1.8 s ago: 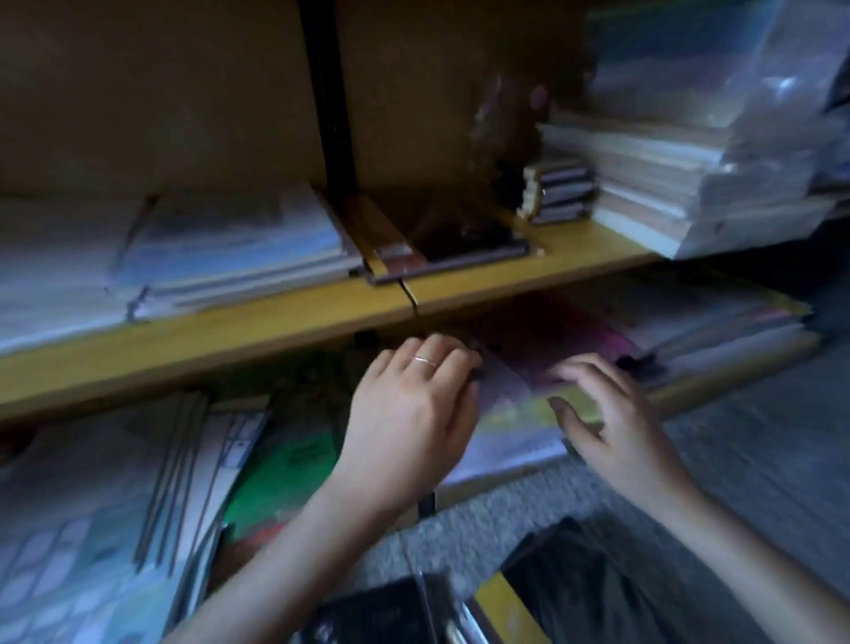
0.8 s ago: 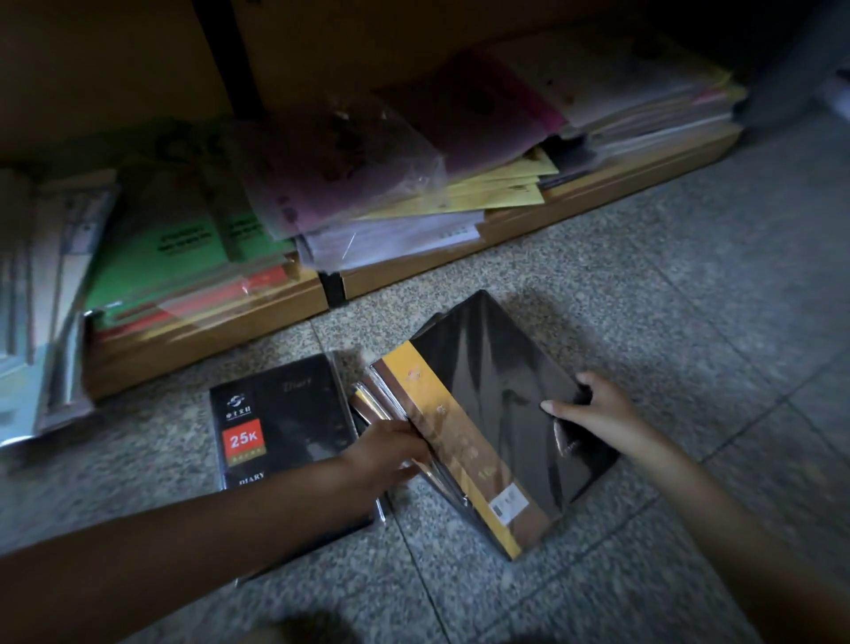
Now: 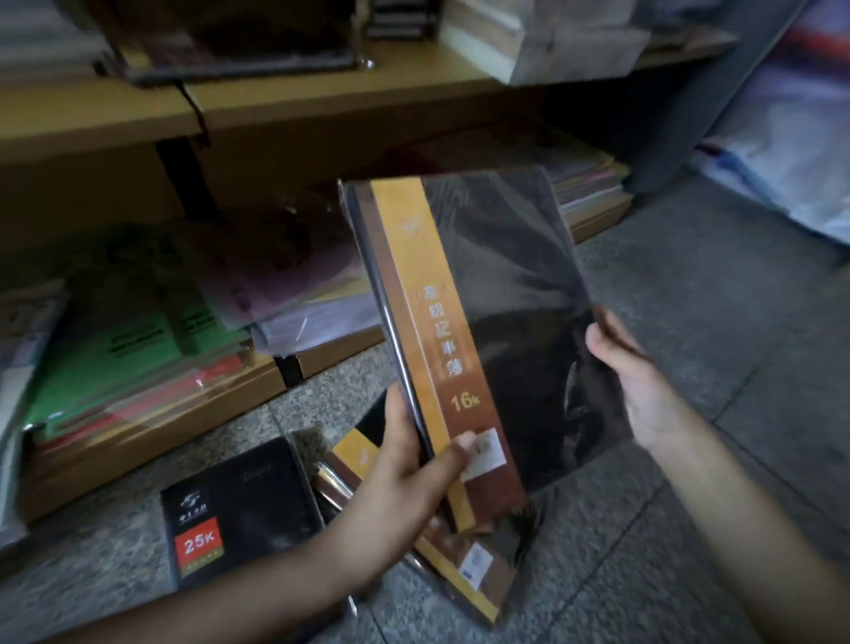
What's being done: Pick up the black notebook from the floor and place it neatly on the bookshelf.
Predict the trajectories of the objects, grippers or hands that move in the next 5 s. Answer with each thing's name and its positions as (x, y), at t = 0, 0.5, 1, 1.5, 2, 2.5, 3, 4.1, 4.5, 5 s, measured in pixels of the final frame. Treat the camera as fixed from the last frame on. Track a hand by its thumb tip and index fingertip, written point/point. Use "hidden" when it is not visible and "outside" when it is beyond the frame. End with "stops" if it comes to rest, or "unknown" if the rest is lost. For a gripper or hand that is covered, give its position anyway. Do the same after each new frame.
black 16k notebook with orange band: (485, 339) outside (242, 6) outside outside outside (246, 23) stops
black 16k notebook with orange band: (445, 544) (445, 544) (445, 544) (445, 544) (445, 544) (445, 544) (445, 544) (450, 486) (480, 448) (529, 296)
left hand: (473, 424)/(446, 357) (234, 72)/outside (292, 143)/(228, 29) (214, 68)/(182, 60) (190, 49)/(149, 16) (186, 45)/outside (384, 407)/(389, 412) (398, 531)/(394, 500) (431, 497)/(404, 456) (497, 438)/(474, 345)
right hand: (579, 324)/(563, 304) (487, 169)/(489, 75) (437, 115)/(437, 78) (379, 103)/(371, 25) (360, 104)/(339, 1) (354, 125)/(336, 12) (465, 401)/(445, 384) (483, 455)/(492, 437) (540, 421)/(533, 405) (621, 313)/(585, 308)

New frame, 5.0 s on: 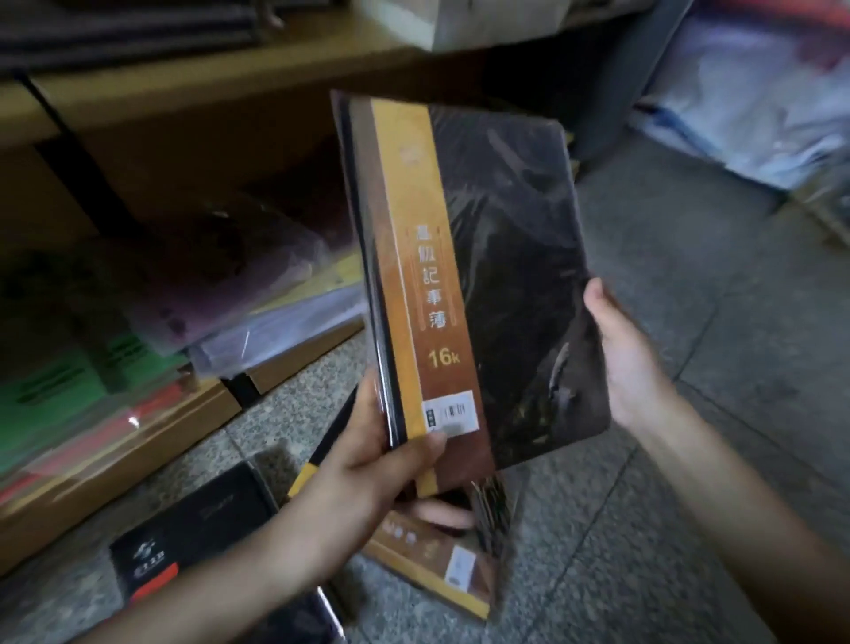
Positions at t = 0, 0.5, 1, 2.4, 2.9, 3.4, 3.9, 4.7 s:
black 16k notebook with orange band: (471, 285) outside outside outside outside stops
black 16k notebook with orange band: (425, 538) (425, 538) (425, 538) (425, 538) (425, 538) (396, 497) (421, 494) (374, 66)
left hand: (458, 445)/(423, 345) (151, 160)/(130, 31) (73, 68)/outside outside (331, 458)/(339, 459) (378, 576)/(372, 566) (365, 530)/(368, 513) (347, 303)/(310, 191)
right hand: (576, 287)/(541, 285) (432, 144)/(419, 102) (342, 50)/outside (204, 75)/outside (407, 385)/(392, 383) (447, 487)/(466, 420) (463, 475)/(470, 466) (528, 190)/(510, 181)

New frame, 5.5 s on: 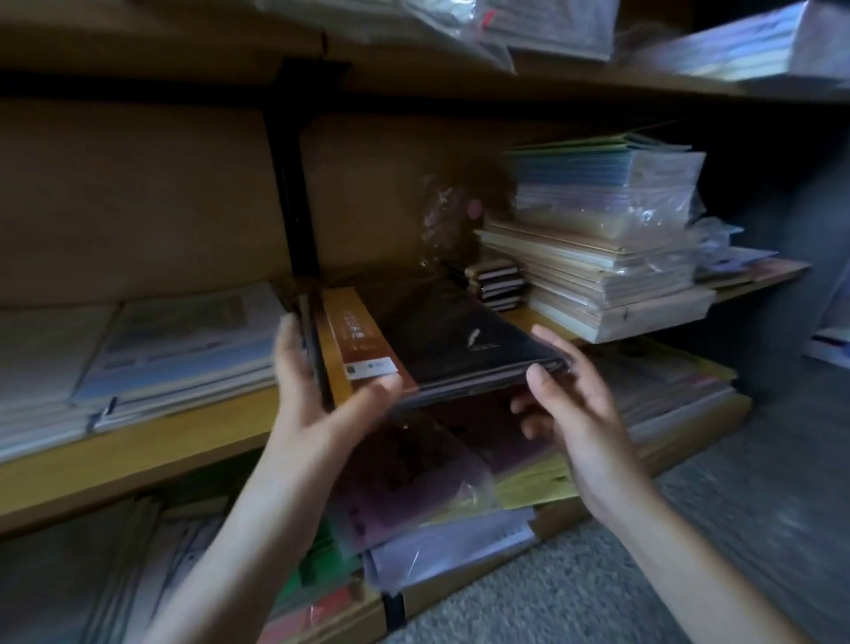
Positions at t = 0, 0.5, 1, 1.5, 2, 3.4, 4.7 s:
black 16k notebook with orange band: (418, 339) (377, 307) (365, 289) (392, 315) stops
black 25K diary with red label: hidden hidden hidden hidden outside (446, 468) (362, 286)
left hand: (404, 365)/(337, 313) (369, 347)/(361, 329) (353, 319)/(354, 305) (349, 445)/(360, 433) outside (414, 483)/(393, 419) (355, 311)/(343, 289)
right hand: (528, 366)/(532, 327) (463, 331)/(472, 300) (438, 359)/(415, 296) (446, 453)/(417, 439) outside (535, 517)/(528, 478) (400, 366)/(386, 294)

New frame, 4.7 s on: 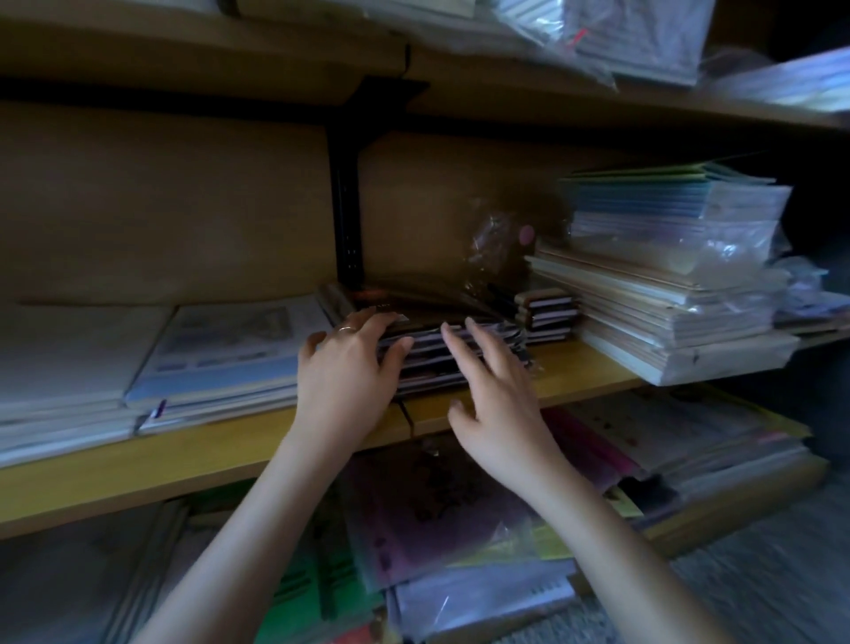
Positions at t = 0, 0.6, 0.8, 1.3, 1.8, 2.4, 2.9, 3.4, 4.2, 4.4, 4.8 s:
black 16k notebook with orange band: (425, 369) (425, 369) (425, 369) (425, 369) (425, 369) (425, 369) (425, 369) (425, 369) (425, 369) (425, 369) (474, 357)
black 16k notebook with orange band: (425, 355) (425, 355) (425, 355) (425, 355) (425, 355) (425, 355) (425, 355) (425, 355) (425, 355) (425, 355) (474, 345)
black 16k notebook with orange band: (425, 340) (425, 340) (425, 340) (425, 340) (425, 340) (425, 340) (425, 340) (425, 340) (425, 340) (425, 340) (482, 330)
black 25K diary with red label: (418, 308) (433, 325) (433, 325) (433, 325) (433, 325) (433, 325) (433, 325) (433, 325) (433, 325) (433, 325) (447, 326)
black 25K diary with red label: outside outside outside outside outside outside (440, 230) (375, 245) (466, 268) (474, 276) (477, 281)
left hand: (406, 333)/(394, 309) (389, 358)/(382, 318) (404, 546)/(413, 528) outside outside outside/(496, 573) (436, 292)/(404, 269) (406, 327)/(364, 283) (406, 328)/(363, 284) (402, 325)/(359, 285) (414, 382)/(381, 333)
right hand: (448, 394)/(440, 317) (461, 403)/(441, 358) (470, 542)/(448, 546) outside outside outside/(600, 609) (541, 355)/(543, 349) (442, 305)/(486, 289) (480, 319)/(468, 289) (480, 320)/(465, 284) (495, 375)/(497, 307)

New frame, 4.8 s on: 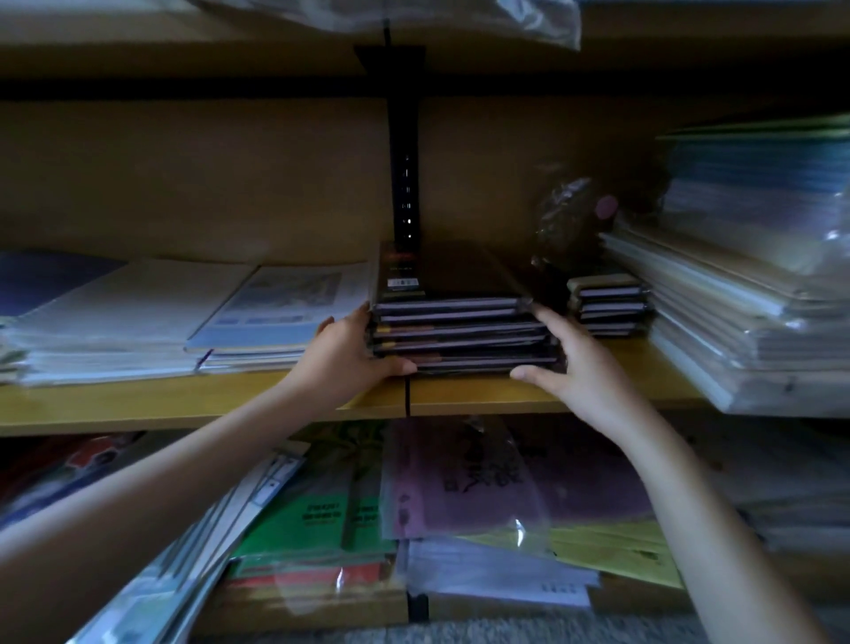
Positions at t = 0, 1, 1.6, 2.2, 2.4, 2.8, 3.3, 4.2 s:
black 25K diary with red label: (454, 312) (452, 313) (455, 312) (454, 314) (453, 314) (452, 314) (453, 313) (437, 297)
black 25K diary with red label: (449, 275) (450, 276) (451, 276) (452, 276) (451, 276) (450, 277) (452, 274) (437, 262)
left hand: (418, 364)/(398, 311) (403, 368)/(393, 304) (421, 355)/(398, 317) (414, 357)/(403, 322) (409, 357)/(392, 318) (419, 340)/(400, 327) (416, 320)/(384, 271) (407, 287)/(390, 250)
right hand: (509, 369)/(527, 294) (510, 364)/(538, 310) (512, 364)/(539, 311) (533, 358)/(550, 315) (535, 362)/(552, 301) (523, 340)/(532, 299) (522, 313)/(526, 254) (487, 291)/(498, 254)

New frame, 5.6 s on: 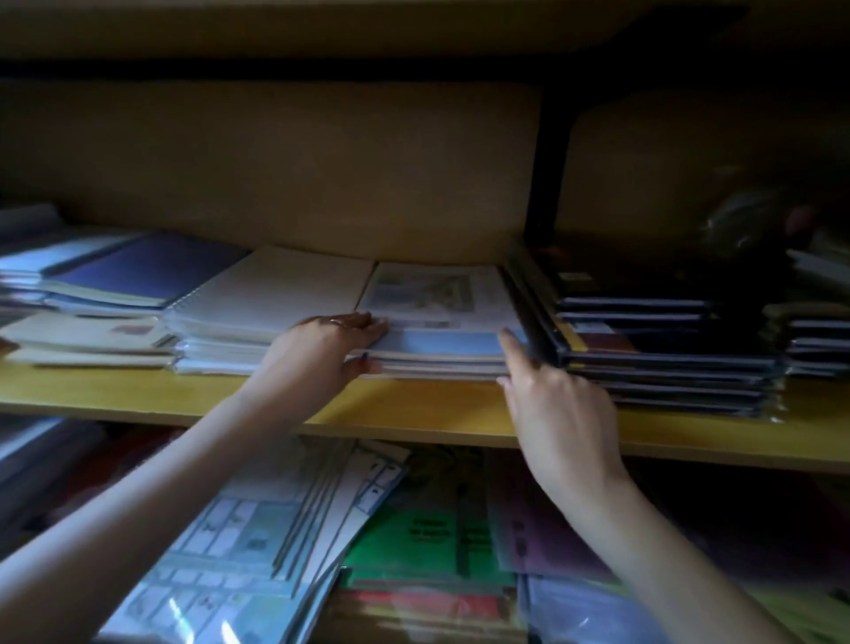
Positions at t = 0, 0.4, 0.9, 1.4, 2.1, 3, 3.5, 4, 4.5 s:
stack of blue and white notebooks: (436, 312) (431, 312) (430, 307) (418, 299) (426, 299) stops
left hand: (380, 353)/(390, 309) (370, 342)/(393, 296) (349, 348)/(363, 321) (348, 359)/(366, 322) (382, 421)/(345, 356) (361, 427)/(336, 346) (365, 417)/(338, 347) (375, 393)/(350, 333) (341, 349)/(348, 347)
right hand: (523, 424)/(516, 364) (506, 372)/(494, 303) (476, 398)/(521, 325) (492, 393)/(493, 321) (494, 393)/(521, 340) (474, 392)/(511, 360) (473, 376)/(536, 328) (469, 414)/(491, 375) (459, 368)/(478, 349)

